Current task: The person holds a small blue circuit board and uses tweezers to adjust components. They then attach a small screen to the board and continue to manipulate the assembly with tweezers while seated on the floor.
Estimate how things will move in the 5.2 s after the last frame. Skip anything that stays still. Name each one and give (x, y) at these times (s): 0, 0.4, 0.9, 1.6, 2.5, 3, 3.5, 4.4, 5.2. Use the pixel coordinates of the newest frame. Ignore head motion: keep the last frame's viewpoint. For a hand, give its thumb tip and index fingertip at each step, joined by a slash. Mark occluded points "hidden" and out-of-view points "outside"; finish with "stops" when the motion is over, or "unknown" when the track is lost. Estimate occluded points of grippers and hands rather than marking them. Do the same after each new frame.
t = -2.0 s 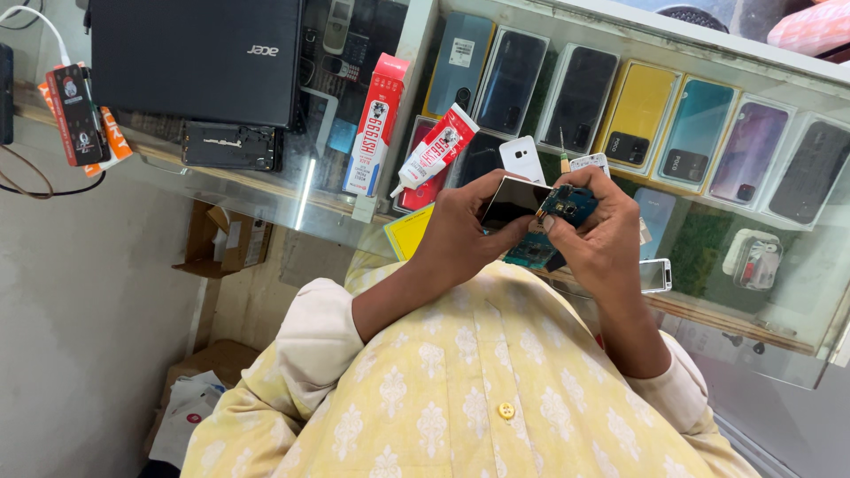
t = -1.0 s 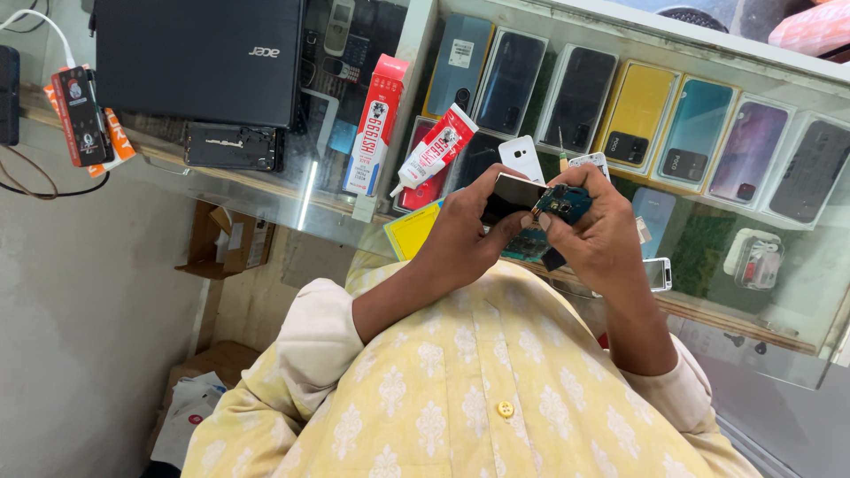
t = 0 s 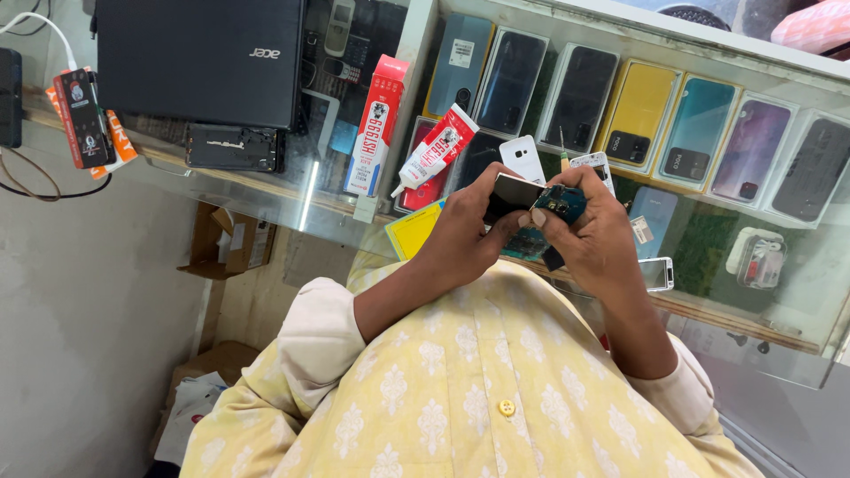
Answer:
blue circuit board with small screen: (541, 219) (540, 220) (538, 222) (519, 209) (495, 183) (477, 184) (488, 196) (491, 198) (436, 241)
left hand: (527, 216)/(522, 190) (532, 215)/(522, 186) (532, 218)/(523, 190) (524, 199)/(531, 159) (485, 166)/(506, 148) (466, 169)/(490, 147) (493, 198)/(498, 174) (494, 214)/(502, 170) (409, 235)/(446, 208)
right hand: (539, 212)/(550, 193) (554, 206)/(553, 158) (552, 210)/(560, 161) (530, 190)/(538, 121) (504, 175)/(502, 148) (485, 212)/(499, 197) (494, 231)/(497, 217) (490, 230)/(520, 201) outside

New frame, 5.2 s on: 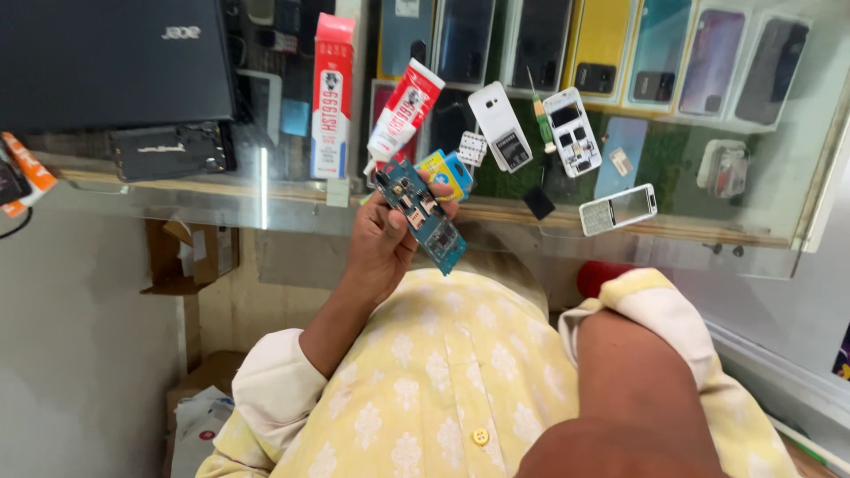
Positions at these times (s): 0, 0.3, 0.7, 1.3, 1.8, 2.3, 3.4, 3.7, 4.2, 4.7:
blue circuit board with small screen: (421, 215) (428, 217) (441, 207) (462, 178) (492, 172) (522, 194) (534, 202) (521, 204) (559, 272) (538, 253)
small black phone battery: (538, 203) (538, 203) (538, 203) (559, 191) (578, 180) hidden (588, 169) (630, 136) (631, 165) (651, 229)
left hand: (394, 215)/(424, 178) (396, 219)/(434, 181) (406, 207)/(452, 160) (416, 171)/(472, 119) (451, 161)/(504, 110) (497, 198)/(531, 143) (528, 230)/(540, 164) (498, 226)/(538, 160) (500, 290)/(587, 220) (491, 269)/(560, 196)
right hand: outside outside/(634, 474) (546, 336)/(548, 327) (518, 202)/(527, 176) (599, 168)/(603, 159) (627, 143)/(605, 135) (570, 147)/(561, 109) (691, 102)/(606, 112) (631, 172)/(635, 140) (642, 241)/(662, 214)

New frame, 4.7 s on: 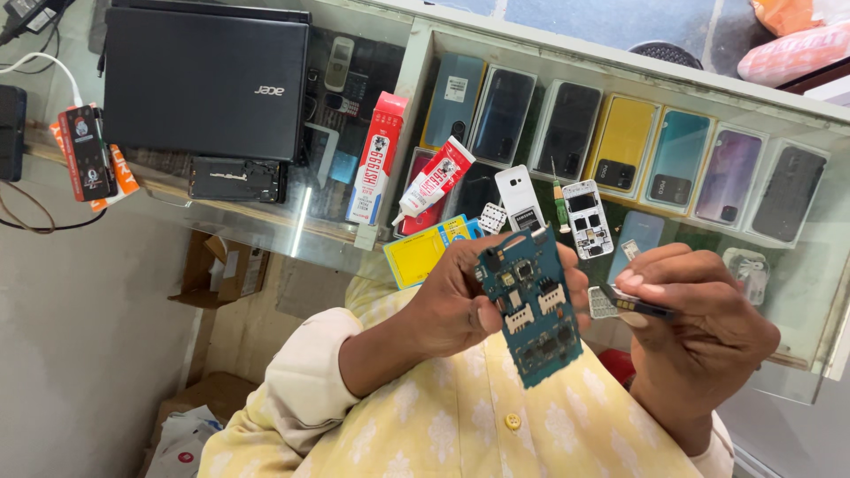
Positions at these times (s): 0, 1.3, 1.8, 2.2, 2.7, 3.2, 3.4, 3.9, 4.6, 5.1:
blue circuit board with small screen: (530, 305) (529, 254) (529, 253) (517, 228) (528, 209) (533, 220) (524, 231) (501, 251) (515, 277) (516, 400)
small black phone battery: (637, 303) (552, 267) (552, 265) (540, 248) hidden hidden hidden hidden hidden hidden
left hand: (484, 309)/(559, 260) (520, 295)/(547, 222) (521, 292)/(546, 220) (524, 260)/(528, 200) (548, 226)/(523, 174) (523, 241)/(516, 172) (520, 257)/(512, 168) (499, 276)/(497, 201) (506, 302)/(521, 228) (494, 415)/(553, 364)
right hand: (626, 310)/(648, 289) (535, 292)/(560, 267) (532, 292)/(563, 268) (526, 270)/(550, 239) (525, 237)/(539, 225) (531, 234)/(534, 227) (528, 246)/(526, 238) (508, 266)/(502, 256) (518, 303)/(517, 297) (500, 416)/(506, 411)

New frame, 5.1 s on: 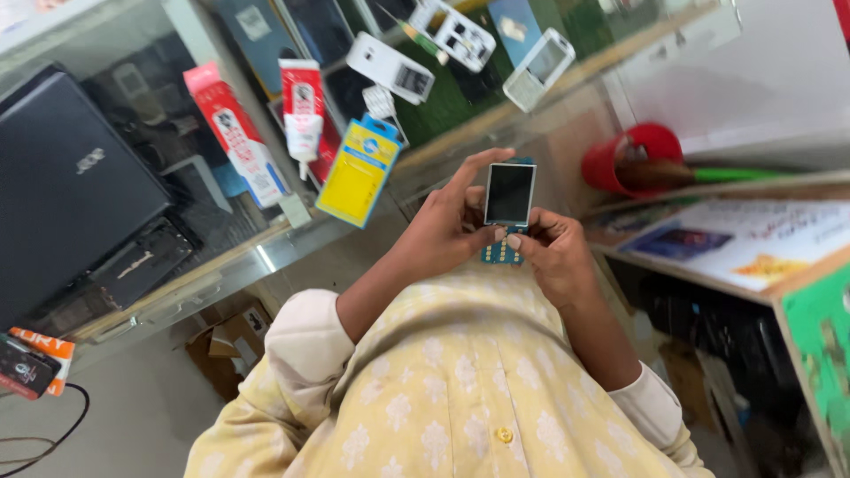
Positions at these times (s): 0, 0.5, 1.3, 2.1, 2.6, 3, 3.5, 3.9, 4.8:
blue circuit board with small screen: (507, 210) (612, 316) outside outside (752, 438) (671, 349) (550, 259) (479, 226) (462, 60)
metal tweezers: hidden hidden outside outside outside (742, 401) (639, 306) (579, 259) (581, 56)
left hand: (498, 234)/(504, 148) (599, 340)/(659, 276) outside outside (733, 455)/(778, 395) (663, 371)/(682, 297) (549, 288)/(536, 201) (489, 254)/(452, 167) (485, 96)/outside
right hand: (510, 238)/(512, 231) (592, 337)/(595, 328) outside outside (766, 464)/(768, 458) (705, 369)/(709, 364) (607, 279)/(612, 278) (550, 236)/(557, 235) (536, 62)/(544, 60)

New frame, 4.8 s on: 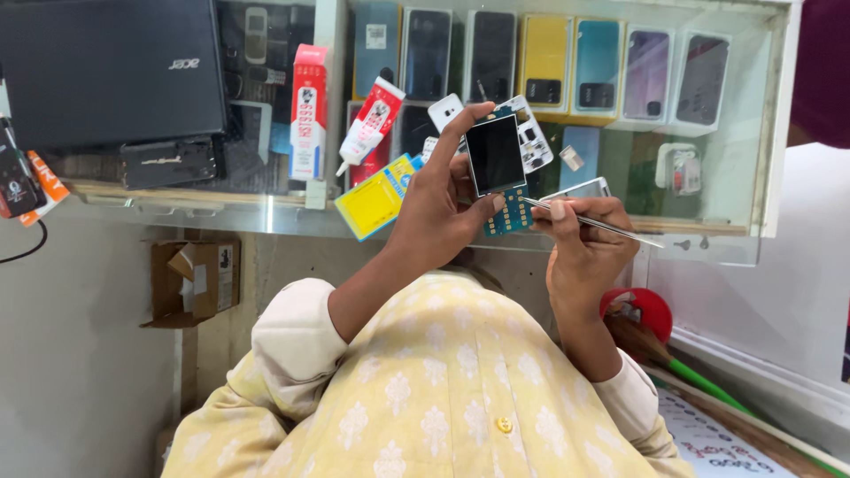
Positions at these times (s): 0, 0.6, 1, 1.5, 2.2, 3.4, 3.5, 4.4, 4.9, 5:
blue circuit board with small screen: (499, 171) (574, 119) (589, 91) (573, 81) (559, 93) (560, 95) (561, 95) (558, 93) stops
metal tweezers: (594, 223) (681, 165) (691, 131) (672, 116) (659, 127) (661, 127) (662, 127) (659, 128) (652, 122) (651, 122)
left hand: (503, 207)/(484, 106) (579, 154)/(557, 49) (594, 126)/(575, 21) (580, 114)/(556, 13) (566, 125)/(540, 28) (568, 127)/(539, 31) (572, 124)/(542, 28) (566, 125)/(538, 30) stops
right hand: (561, 204)/(569, 206) (630, 149)/(638, 150) (642, 122)/(647, 122) (625, 110)/(629, 112) (613, 120)/(620, 119) (616, 119)/(623, 119) (617, 120)/(623, 121) (613, 119)/(620, 122) (609, 115)/(615, 119) (609, 114)/(615, 117)

